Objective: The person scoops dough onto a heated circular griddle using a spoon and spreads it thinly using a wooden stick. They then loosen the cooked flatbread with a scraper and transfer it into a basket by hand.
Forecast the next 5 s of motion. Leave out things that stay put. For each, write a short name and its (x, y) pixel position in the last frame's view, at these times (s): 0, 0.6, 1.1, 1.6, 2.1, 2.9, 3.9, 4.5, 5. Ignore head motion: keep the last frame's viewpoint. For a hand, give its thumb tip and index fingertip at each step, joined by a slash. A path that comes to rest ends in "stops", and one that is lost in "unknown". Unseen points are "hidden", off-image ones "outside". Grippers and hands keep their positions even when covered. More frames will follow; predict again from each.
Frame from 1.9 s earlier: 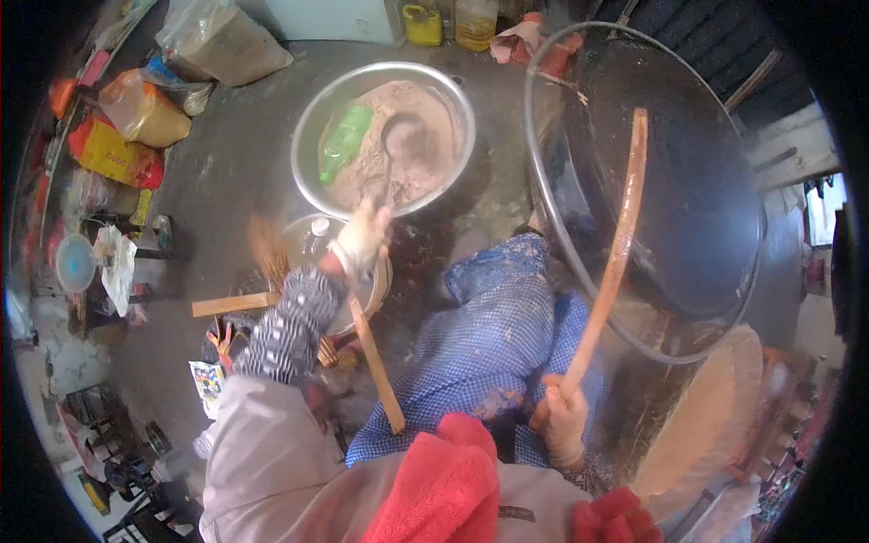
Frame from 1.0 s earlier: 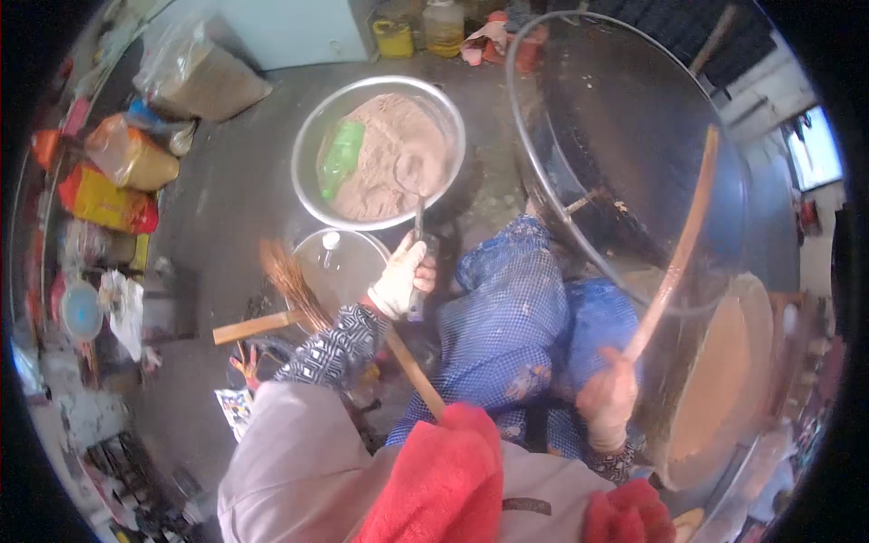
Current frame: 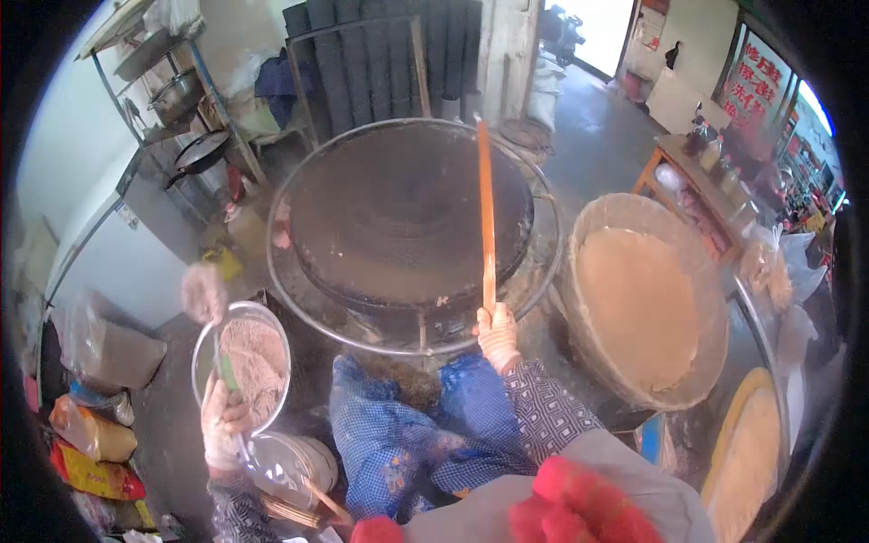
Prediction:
metal ladle with blue handle: (217, 358) (414, 277) (426, 265) (265, 410) (271, 399) (276, 417) stops
long flat wooden spreading stick: (487, 224) (509, 212) (510, 215) (438, 304) (443, 262) (450, 244) (475, 240) (470, 243) (476, 248)
lump of pinkish dough: (204, 292) (468, 260) (484, 260) (484, 260) (484, 260) (470, 257) (471, 250) (466, 255) (474, 254)
left hand: (217, 387)/(221, 368) (368, 317)/(382, 291) (382, 316)/(392, 285) (328, 408)/(311, 386) (292, 421)/(279, 401) (456, 360)/(432, 343) (433, 348)/(411, 347) (485, 349)/(456, 330) (476, 348)/(451, 340)
right hand: (481, 308)/(488, 312) (507, 287)/(516, 294) (506, 285)/(513, 283) (499, 348)/(502, 351) (482, 317)/(489, 318) (493, 295)/(507, 297) (523, 290)/(536, 290) (521, 291)/(534, 291) (523, 300)/(536, 301)

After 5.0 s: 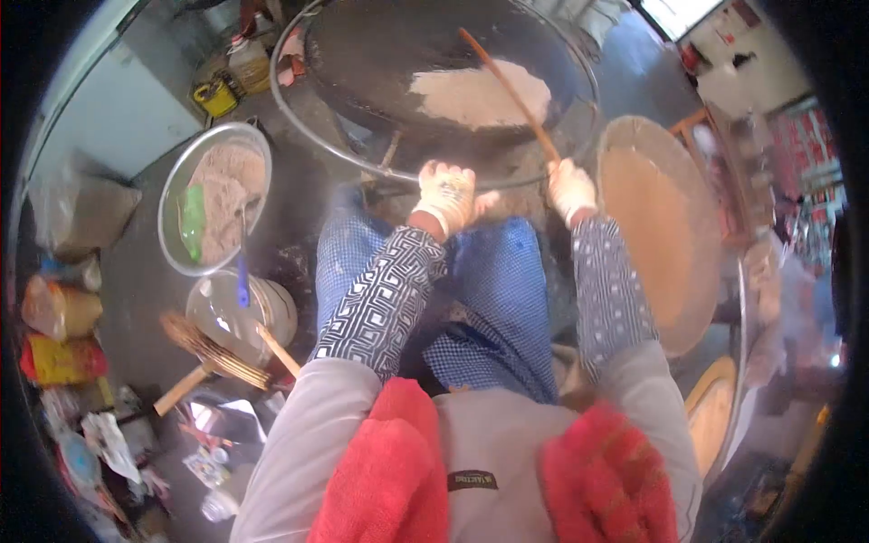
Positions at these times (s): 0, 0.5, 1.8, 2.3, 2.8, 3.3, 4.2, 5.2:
long flat wooden spreading stick: (515, 96) (498, 103) (523, 91) (500, 85) (488, 87) (514, 87) (500, 87) (502, 90)
round black griddle with metal ring: (441, 57) (471, 51) (430, 58) (408, 59) (418, 52) (437, 70) (424, 55) (430, 53)
lump of pinkish dough: (517, 94) (534, 88) (528, 92) (505, 86) (503, 82) (518, 91) (508, 87) (512, 83)
left hand: (494, 194)/(465, 180) (453, 195)/(430, 180) (456, 205)/(440, 181) (405, 192)/(396, 174) (485, 211)/(467, 179) (471, 193)/(440, 178) (507, 203)/(479, 182) (460, 195)/(431, 180)
right hand: (552, 164)/(562, 173) (531, 166)/(538, 169) (551, 148)/(563, 158) (545, 152)/(557, 160) (532, 150)/(547, 156) (543, 143)/(553, 154) (531, 152)/(543, 158) (547, 157)/(558, 165)

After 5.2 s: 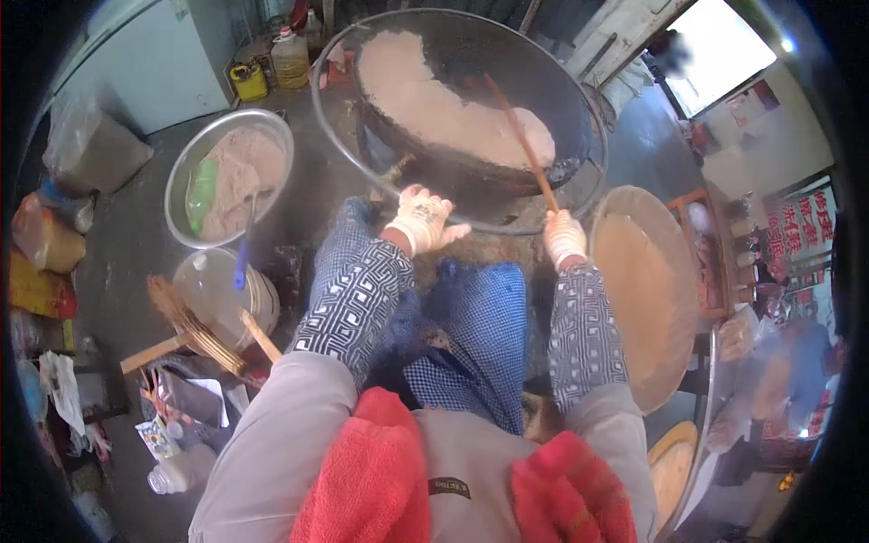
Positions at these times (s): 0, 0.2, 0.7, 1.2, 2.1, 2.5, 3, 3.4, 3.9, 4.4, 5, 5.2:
long flat wooden spreading stick: (523, 143) (523, 142) (543, 155) (556, 164) (554, 155) (553, 147) (543, 148) (551, 147) (542, 146) (538, 148) (514, 153) (529, 153)
round black griddle with metal ring: (468, 95) (463, 95) (463, 98) (480, 92) (500, 93) (498, 91) (500, 94) (503, 97) (511, 93) (501, 87) (480, 88) (494, 89)
lump of pinkish dough: (534, 138) (535, 138) (543, 138) (554, 145) (557, 145) (558, 144) (548, 143) (558, 146) (547, 145) (544, 141) (524, 140) (543, 140)
left hand: (467, 231)/(442, 211) (454, 220)/(430, 207) (504, 238)/(476, 225) (492, 242)/(466, 221) (417, 191)/(402, 197) (489, 235)/(465, 212) (440, 210)/(419, 202) (394, 175)/(389, 174) (500, 251)/(483, 221) (478, 236)/(462, 210) (481, 246)/(469, 214) (482, 249)/(465, 223)
right hand: (550, 212)/(559, 220) (545, 210)/(556, 219) (562, 226)/(570, 233) (575, 232)/(580, 241) (570, 219)/(573, 229) (565, 212)/(569, 221) (560, 210)/(562, 220) (552, 213)/(555, 220) (555, 209)/(557, 218) (556, 209)/(560, 220) (535, 213)/(542, 224) (537, 209)/(539, 222)

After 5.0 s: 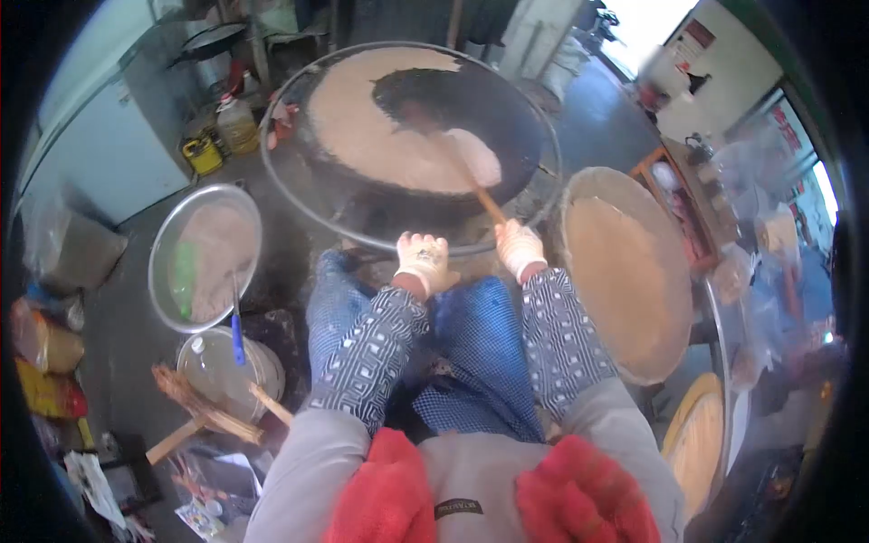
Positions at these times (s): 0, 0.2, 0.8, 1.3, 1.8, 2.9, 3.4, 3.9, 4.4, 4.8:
long flat wooden spreading stick: (466, 172) (480, 170) (480, 175) (488, 163) (499, 165) (471, 167) (501, 159) (507, 168) (474, 176) (466, 182)
round black griddle with metal ring: (418, 119) (431, 117) (439, 121) (413, 123) (406, 131) (427, 120) (431, 122) (418, 127) (404, 132) (402, 141)
lump of pinkish dough: (472, 157) (489, 153) (491, 155) (496, 156) (502, 155) (488, 154) (503, 151) (507, 153) (492, 154) (491, 155)
left hand: (456, 271)/(437, 243) (456, 274)/(435, 254) (446, 262)/(421, 248) (414, 247)/(388, 246) (467, 268)/(440, 248) (427, 263)/(405, 241) (466, 264)/(438, 244) (437, 253)/(410, 245) (417, 239)/(391, 240) (418, 246)/(396, 246)
right hand: (500, 225)/(510, 233) (500, 222)/(506, 233) (505, 226)/(511, 231) (518, 218)/(529, 223) (527, 215)/(538, 218) (516, 225)/(528, 230) (528, 220)/(536, 227) (535, 221)/(542, 231) (519, 230)/(532, 236) (513, 236)/(526, 239)

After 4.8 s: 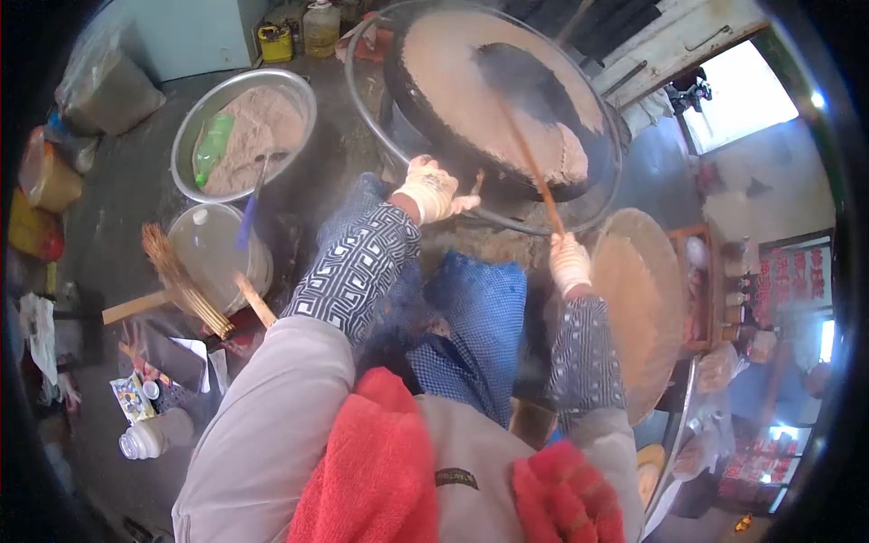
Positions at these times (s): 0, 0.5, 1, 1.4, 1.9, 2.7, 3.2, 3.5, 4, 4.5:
long flat wooden spreading stick: (534, 167) (569, 164) (566, 163) (567, 155) (540, 152) (545, 147) (528, 170) (535, 147) (523, 154) (555, 151)
round black griddle with metal ring: (498, 100) (505, 92) (512, 90) (511, 93) (513, 90) (524, 90) (523, 91) (522, 85) (519, 85) (543, 106)
lump of pinkish dough: (568, 153) (576, 158) (575, 161) (578, 160) (557, 153) (556, 150) (525, 132) (541, 127) (541, 125) (559, 124)
left hand: (472, 203)/(447, 195) (456, 173)/(441, 149) (504, 234)/(483, 211) (474, 207)/(451, 192) (501, 238)/(479, 214) (416, 186)/(417, 166) (443, 197)/(439, 189) (425, 187)/(421, 179) (408, 164)/(407, 163) (484, 241)/(486, 209)
right hand: (555, 235)/(565, 243) (573, 225)/(579, 234) (576, 231)/(582, 242) (574, 218)/(578, 231) (554, 222)/(560, 234) (556, 214)/(558, 227) (560, 246)/(566, 253) (560, 220)/(562, 232) (562, 227)/(565, 238) (566, 213)/(565, 222)

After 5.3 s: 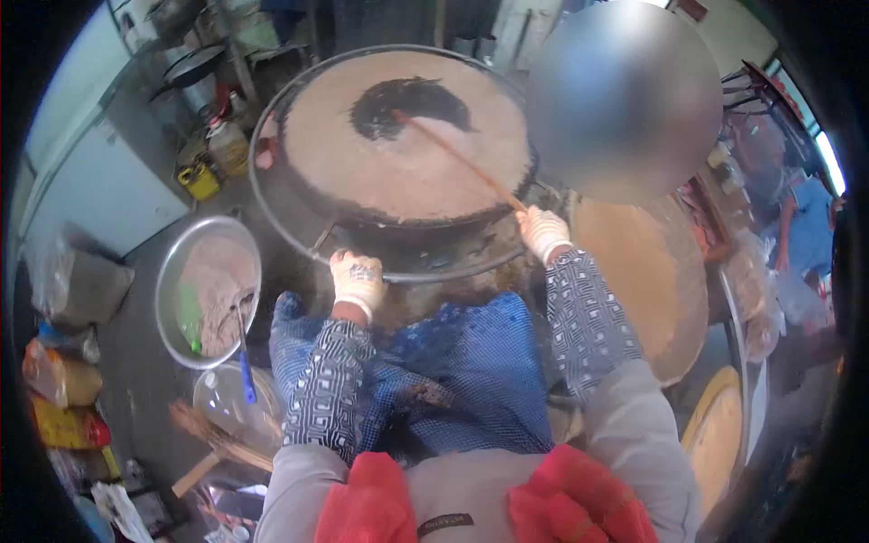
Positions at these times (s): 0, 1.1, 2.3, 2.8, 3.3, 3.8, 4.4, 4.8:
long flat wooden spreading stick: (464, 160) (460, 158) (477, 169) (471, 155) (484, 157) (465, 168) (475, 156) (486, 159)
round black griddle with metal ring: (405, 133) (406, 136) (422, 125) (402, 131) (387, 153) (386, 160) (375, 159) (397, 135)
lump of pinkish dough: (439, 133) (442, 128) (452, 123) (449, 123) (454, 123) (448, 129) (447, 124) (457, 123)
left hand: (382, 285)/(372, 275) (413, 289)/(401, 275) (439, 292)/(436, 274) (383, 285)/(372, 273) (442, 287)/(436, 273) (398, 290)/(392, 278) (367, 255)/(363, 238) (436, 290)/(435, 280)

